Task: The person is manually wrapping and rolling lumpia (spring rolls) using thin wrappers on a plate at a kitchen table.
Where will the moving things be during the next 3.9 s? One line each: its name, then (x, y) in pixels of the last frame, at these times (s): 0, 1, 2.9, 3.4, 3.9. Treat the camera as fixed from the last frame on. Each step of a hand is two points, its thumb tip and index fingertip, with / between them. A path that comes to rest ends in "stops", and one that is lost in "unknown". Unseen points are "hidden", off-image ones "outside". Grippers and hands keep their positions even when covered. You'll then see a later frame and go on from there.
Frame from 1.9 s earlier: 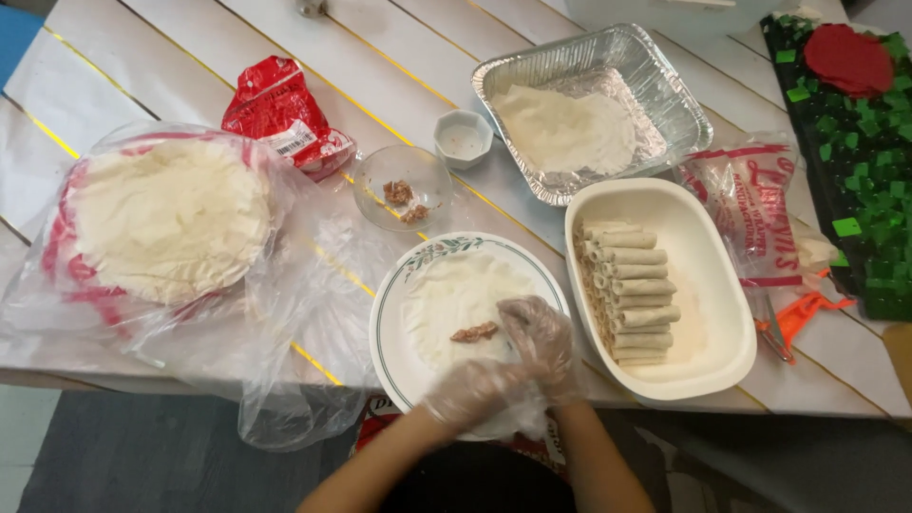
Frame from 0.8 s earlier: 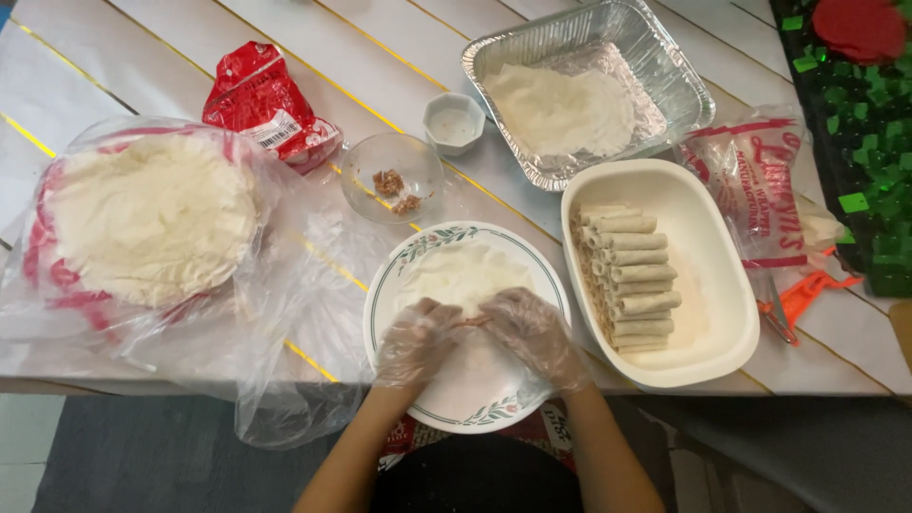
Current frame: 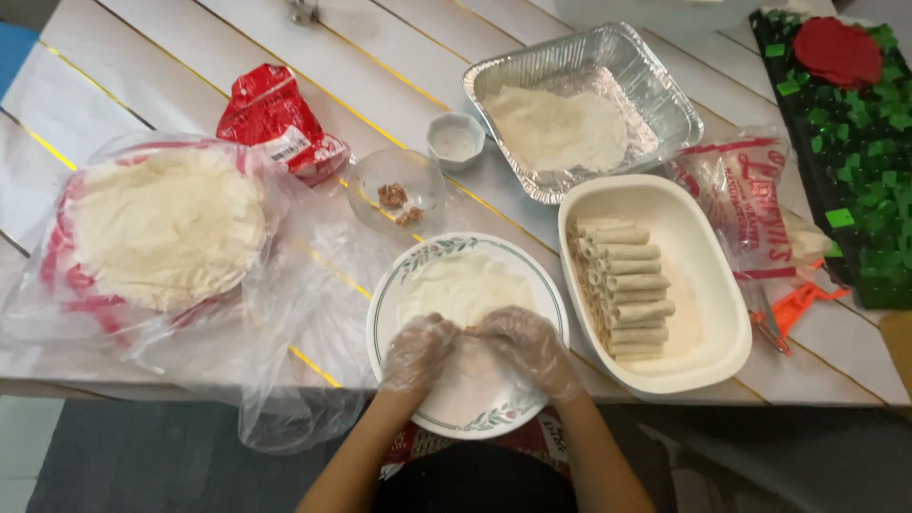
left hand: (448, 344)/(446, 337) (459, 337)/(461, 318) (393, 322)/(395, 316) (346, 329)/(333, 327) (424, 320)/(423, 316)
right hand: (485, 342)/(480, 334) (481, 355)/(472, 328) (429, 368)/(430, 346) (448, 380)/(429, 351) (468, 342)/(467, 325)

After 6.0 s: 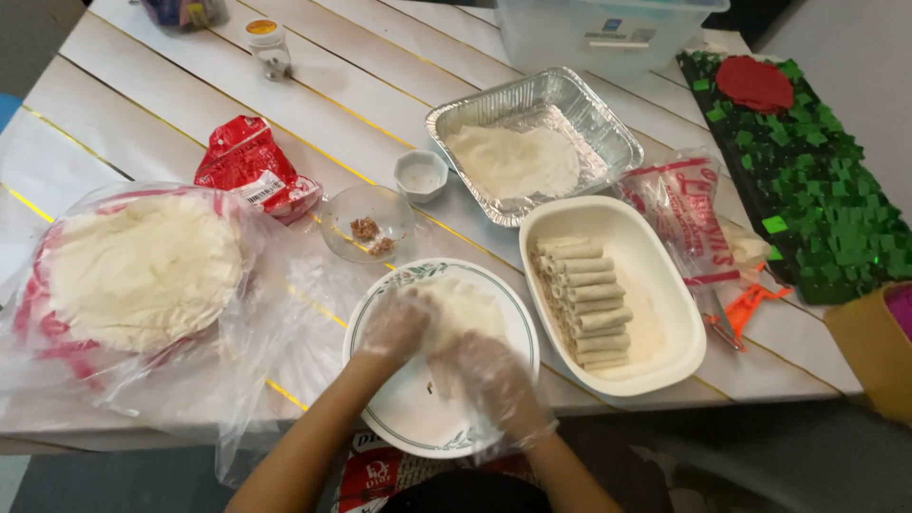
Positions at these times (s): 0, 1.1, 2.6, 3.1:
left hand: (428, 317)/(438, 308) (441, 289)/(424, 270) (423, 348)/(436, 324) (423, 354)/(438, 335)
right hand: (460, 370)/(457, 344) (455, 351)/(462, 356) (455, 196)/(454, 187) (449, 244)/(428, 234)

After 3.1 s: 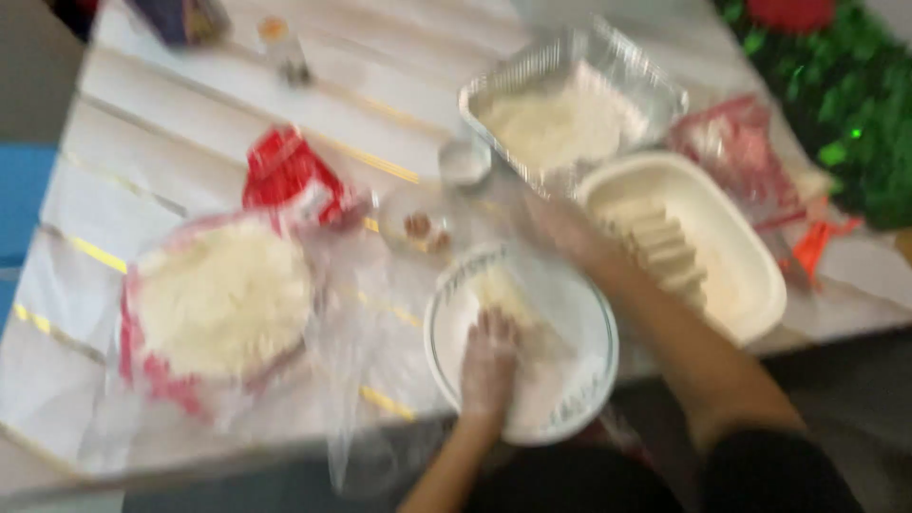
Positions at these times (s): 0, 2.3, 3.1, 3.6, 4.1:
thin lumpia wrapper with meat filling: (516, 309) (514, 328) (512, 323) (508, 319) (508, 313)
left hand: (502, 343)/(512, 322) (493, 360)/(503, 328) (493, 355)/(496, 330) (503, 341)/(504, 309) (477, 347)/(482, 314)
right hand: (508, 228)/(483, 220) (533, 273)/(504, 266) (485, 181)/(466, 174) (539, 327)/(514, 309) (575, 289)/(548, 279)

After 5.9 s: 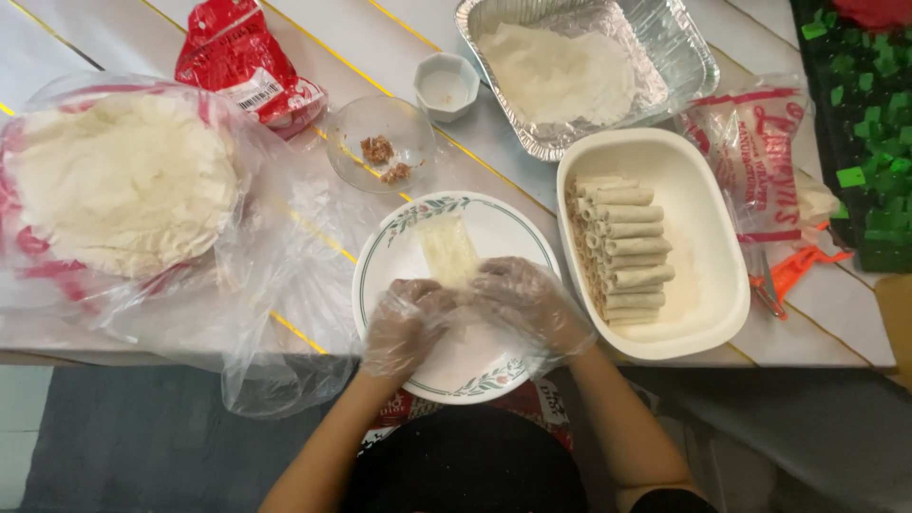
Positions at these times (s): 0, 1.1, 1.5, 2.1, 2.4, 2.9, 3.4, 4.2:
left hand: (451, 316)/(448, 305) (453, 312)/(455, 272) (458, 290)/(451, 260) (442, 298)/(449, 274) (456, 297)/(459, 297) (435, 304)/(439, 284) (450, 297)/(446, 291) (396, 293)/(397, 279)
right hand: (463, 283)/(472, 265) (482, 316)/(473, 300) (474, 280)/(472, 266) (475, 272)/(472, 262) (479, 245)/(476, 229) (475, 298)/(464, 288) (465, 290)/(463, 278) (481, 303)/(473, 280)

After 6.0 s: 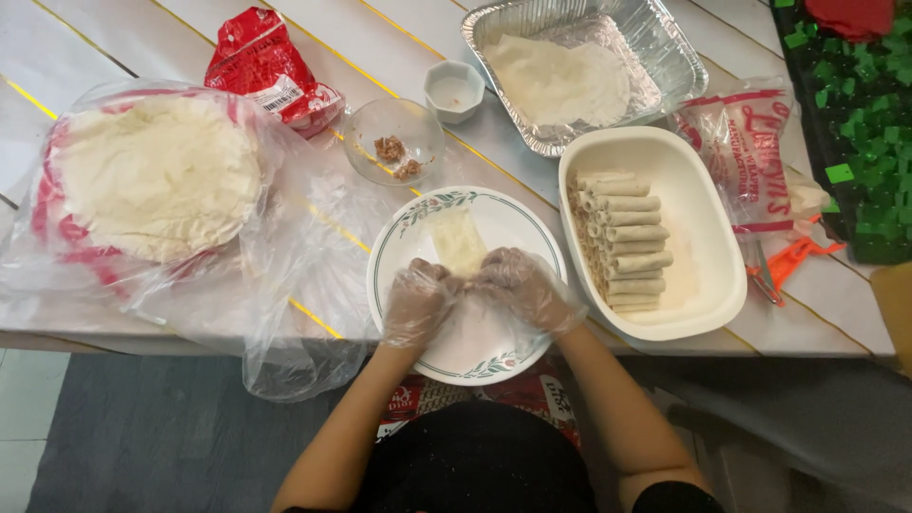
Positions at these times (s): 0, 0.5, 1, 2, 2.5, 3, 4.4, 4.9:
left hand: (451, 294)/(452, 289) (457, 284)/(451, 282) (421, 282)/(429, 275) (426, 233)/(413, 234) (448, 262)/(444, 267) (443, 287)/(446, 287) (441, 279)/(441, 278) (436, 278)/(437, 281)
right hand: (521, 310)/(486, 276) (498, 328)/(482, 293) (512, 303)/(504, 293) (475, 256)/(468, 253) (471, 255)/(468, 247) (486, 286)/(480, 284) (478, 281)/(479, 278) (468, 264)/(468, 258)

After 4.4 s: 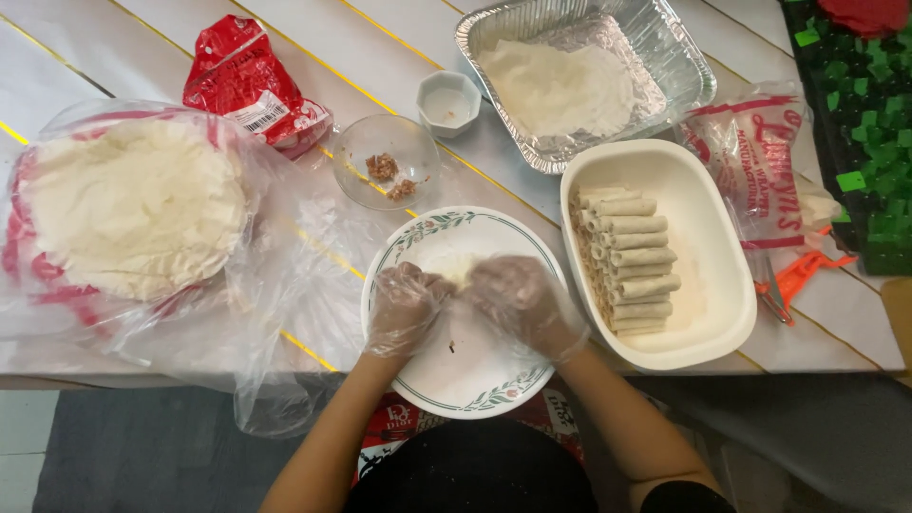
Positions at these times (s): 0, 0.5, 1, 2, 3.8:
left hand: (437, 297)/(437, 297) (431, 297)/(433, 299) (436, 283)/(436, 285) (412, 279)/(420, 283) (437, 279)/(431, 271)
right hand: (476, 301)/(476, 297) (465, 285)/(464, 277) (468, 282)/(469, 279) (471, 277)/(472, 278) (475, 302)/(474, 283)

